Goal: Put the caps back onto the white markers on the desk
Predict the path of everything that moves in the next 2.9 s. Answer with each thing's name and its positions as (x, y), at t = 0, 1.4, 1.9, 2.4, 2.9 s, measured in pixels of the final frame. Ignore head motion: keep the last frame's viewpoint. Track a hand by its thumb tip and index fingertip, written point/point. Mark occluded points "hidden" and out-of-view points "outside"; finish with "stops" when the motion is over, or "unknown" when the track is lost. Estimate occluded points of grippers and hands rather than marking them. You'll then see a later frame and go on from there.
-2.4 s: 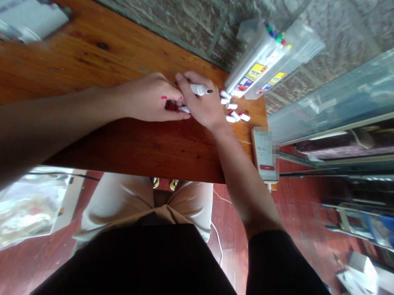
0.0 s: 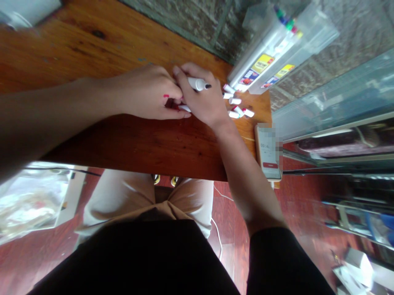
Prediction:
left hand: (188, 112)/(173, 110) (185, 115)/(170, 112) (185, 115)/(171, 113) (185, 115)/(173, 111) (183, 116)/(180, 115)
right hand: (175, 67)/(175, 85) (171, 59)/(173, 87) (168, 62)/(173, 88) (166, 65)/(175, 87) (173, 68)/(170, 82)

